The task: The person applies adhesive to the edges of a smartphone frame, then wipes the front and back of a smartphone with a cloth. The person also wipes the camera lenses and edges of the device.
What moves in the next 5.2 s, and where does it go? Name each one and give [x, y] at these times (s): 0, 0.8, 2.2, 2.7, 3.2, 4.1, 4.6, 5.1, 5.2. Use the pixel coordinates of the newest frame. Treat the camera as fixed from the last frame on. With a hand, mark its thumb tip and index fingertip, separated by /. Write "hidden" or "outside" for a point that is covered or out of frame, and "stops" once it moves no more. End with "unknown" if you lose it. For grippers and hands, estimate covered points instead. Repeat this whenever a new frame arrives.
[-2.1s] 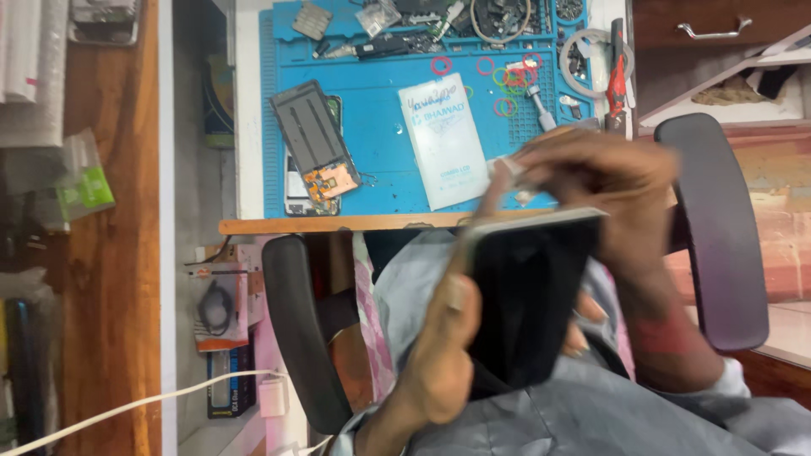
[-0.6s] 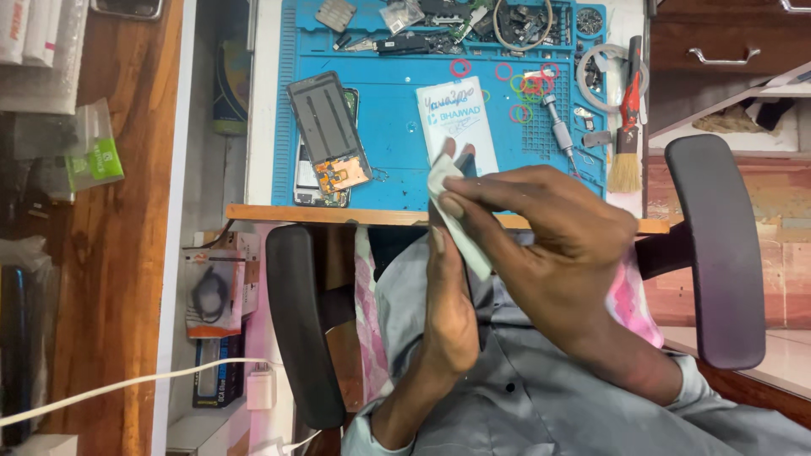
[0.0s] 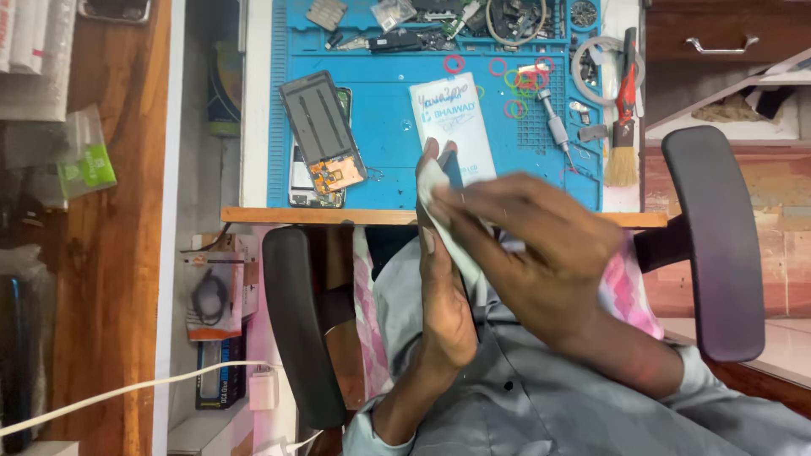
smartphone with yellow back: [461, 241] [439, 202] [463, 256] [424, 209] [420, 206] [404, 222] [376, 215] [358, 226] [362, 226]
small white cleaning cloth: [446, 218] [432, 226] [428, 205] [455, 293] [457, 281] [539, 181] [500, 226] [476, 261] [487, 210]
left hand: [412, 230]/[414, 153] [385, 201]/[399, 144] [401, 232]/[414, 176] [342, 187]/[373, 135] [355, 173]/[383, 143] [334, 184]/[335, 145] [355, 199]/[330, 135] [385, 215]/[371, 171] [383, 216]/[375, 169]
right hand: [445, 230]/[447, 206] [445, 243]/[443, 218] [437, 220]/[437, 193] [491, 304]/[481, 288] [493, 282]/[485, 275] [563, 184]/[559, 182] [512, 239]/[517, 226] [485, 241]/[493, 230] [490, 218]/[498, 211]

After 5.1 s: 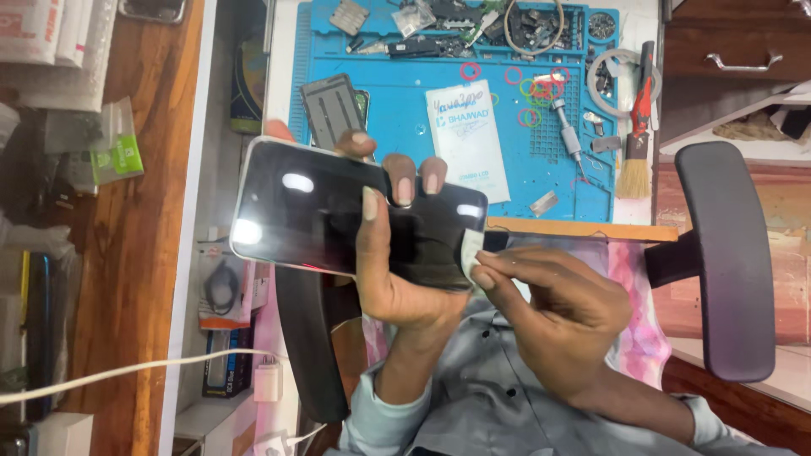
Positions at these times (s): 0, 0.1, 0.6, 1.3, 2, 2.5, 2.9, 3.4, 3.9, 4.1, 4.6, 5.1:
smartphone with yellow back: [355, 213] [358, 213] [377, 210] [478, 242] [502, 261] [487, 253] [468, 254] [449, 221] [490, 236] [469, 223] [477, 249] [503, 273]
small white cleaning cloth: [473, 253] [486, 203] [493, 215] [506, 135] [480, 264] [475, 247] [448, 295] [483, 229] [465, 152] [449, 309] [471, 249] [473, 216]
left hand: [382, 202]/[370, 158] [379, 203]/[374, 157] [291, 248]/[308, 151] [384, 198]/[450, 123] [417, 209]/[499, 158] [424, 204]/[486, 168] [412, 192]/[457, 146] [377, 173]/[412, 123] [426, 171]/[473, 153] [407, 176]/[448, 127] [406, 198]/[453, 143] [429, 234]/[488, 160]
right hand: [482, 234]/[491, 223] [489, 211]/[497, 204] [496, 235]/[510, 221] [507, 187]/[509, 173] [502, 293]/[481, 268] [493, 280]/[470, 263] [489, 319]/[461, 294] [511, 265]/[483, 248] [492, 193]/[473, 177] [485, 304]/[445, 291] [511, 284]/[485, 260] [511, 231]/[488, 224]

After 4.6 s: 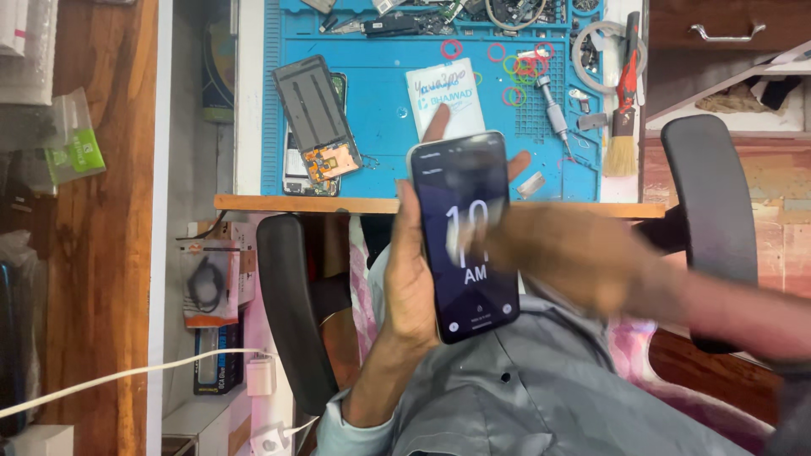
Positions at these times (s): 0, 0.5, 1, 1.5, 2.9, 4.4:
smartphone with yellow back: [465, 236] [492, 257] [477, 244] [474, 251] [410, 209] [439, 219]
small white cleaning cloth: [459, 236] [458, 200] [523, 203] [444, 225] [439, 275] [494, 204]
left hand: [389, 186]/[435, 128] [413, 221]/[471, 143] [408, 221]/[436, 159] [439, 195]/[488, 170] [355, 149]/[369, 94] [463, 213]/[422, 106]
right hand: [501, 269]/[474, 246] [498, 215]/[474, 207] [536, 207]/[545, 182] [472, 236]/[465, 212] [453, 271]/[438, 255] [505, 224]/[509, 201]

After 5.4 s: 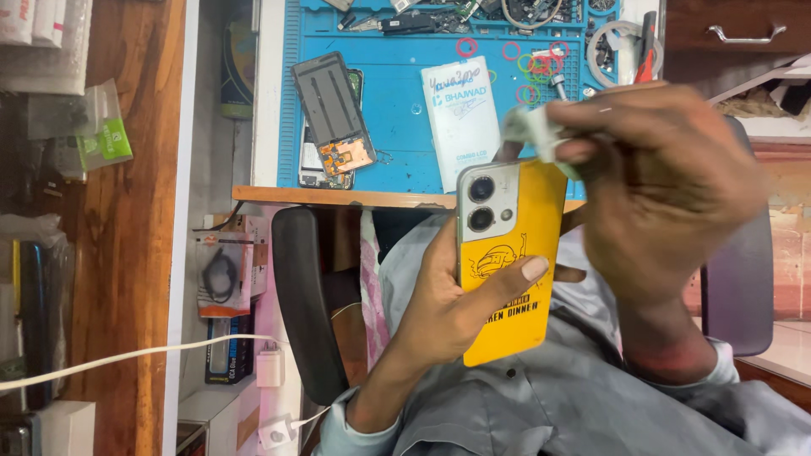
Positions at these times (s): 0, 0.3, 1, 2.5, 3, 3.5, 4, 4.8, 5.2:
smartphone with yellow back: [509, 256] [504, 257] [500, 264] [489, 272] [493, 257] [496, 232] [496, 250] [492, 250] [500, 255]
small white cleaning cloth: [535, 130] [509, 143] [477, 202] [448, 216] [496, 229] [496, 227] [507, 217] [501, 227] [499, 217]
left hand: [536, 261]/[518, 186] [534, 255]/[518, 186] [520, 263]/[501, 172] [507, 273]/[505, 224] [519, 265]/[499, 173] [514, 258]/[503, 164] [506, 271]/[500, 175] [508, 274]/[502, 183] [524, 267]/[511, 184]
right hand: [569, 135]/[565, 110] [525, 180]/[522, 155] [499, 222]/[491, 201] [502, 327]/[473, 203] [502, 270]/[498, 219] [508, 223]/[525, 191] [514, 217]/[523, 203] [504, 232]/[502, 224] [528, 212]/[531, 195]

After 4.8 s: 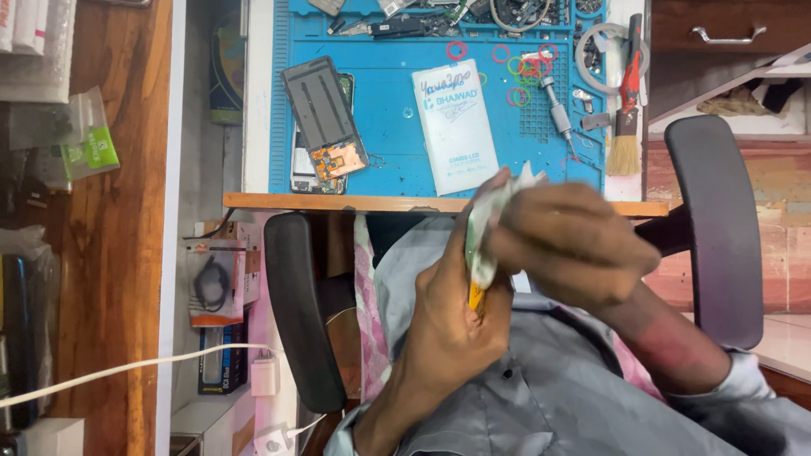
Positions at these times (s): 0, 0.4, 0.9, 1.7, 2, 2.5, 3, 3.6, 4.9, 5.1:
smartphone with yellow back: [482, 251] [490, 256] [491, 226] [485, 221] [498, 223] [487, 255] [489, 244] [482, 217] [487, 245] [493, 255]
small white cleaning cloth: [489, 228] [488, 218] [487, 251] [485, 252] [525, 203] [483, 240] [478, 256] [480, 257] [507, 203] [515, 206]
left hand: [499, 275]/[489, 184] [514, 268]/[499, 184] [506, 256]/[489, 180] [497, 237]/[472, 177] [487, 237]/[482, 166] [507, 270]/[491, 169] [502, 278]/[488, 179] [514, 246]/[475, 165] [513, 256]/[497, 174] [516, 269]/[508, 201]
right hand: [493, 233]/[490, 225] [516, 212]/[519, 196] [505, 241]/[519, 214] [495, 245]/[513, 222] [518, 199]/[526, 206] [492, 236]/[506, 210] [484, 249]/[499, 225] [480, 249]/[501, 222] [514, 198]/[519, 179] [522, 192]/[528, 172]

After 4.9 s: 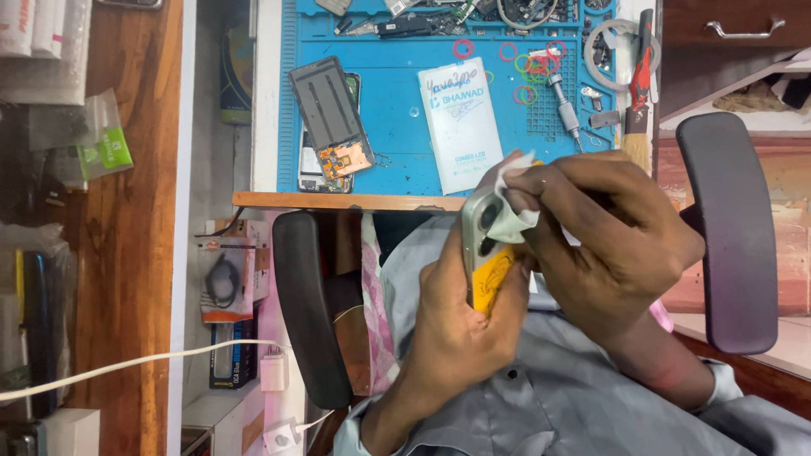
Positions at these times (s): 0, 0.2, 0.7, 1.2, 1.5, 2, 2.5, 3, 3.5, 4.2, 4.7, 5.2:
smartphone with yellow back: [492, 247] [497, 257] [506, 264] [503, 278] [514, 285] [503, 291] [501, 283] [498, 251] [497, 264] [499, 273] [471, 261] [481, 249]
small white cleaning cloth: [512, 205] [520, 208] [550, 249] [557, 256] [570, 260] [528, 278] [541, 266] [518, 204] [516, 213] [504, 198] [478, 240] [537, 221]
left hand: [517, 258]/[502, 176] [520, 271]/[512, 203] [512, 282]/[524, 193] [527, 295]/[536, 225] [531, 307]/[539, 229] [509, 297]/[520, 201] [540, 306]/[521, 179] [512, 242]/[480, 153] [503, 249]/[481, 163] [422, 207]/[487, 157] [417, 209]/[455, 134] [482, 232]/[405, 135]
right hand: [518, 200]/[523, 182] [527, 195]/[533, 175] [543, 220]/[546, 184] [564, 213]/[569, 185] [582, 235]/[596, 208] [543, 273]/[541, 229] [533, 238]/[534, 211] [520, 198]/[521, 161] [515, 223]/[522, 185] [506, 204]/[510, 170] [479, 250]/[476, 224] [518, 248]/[531, 193]

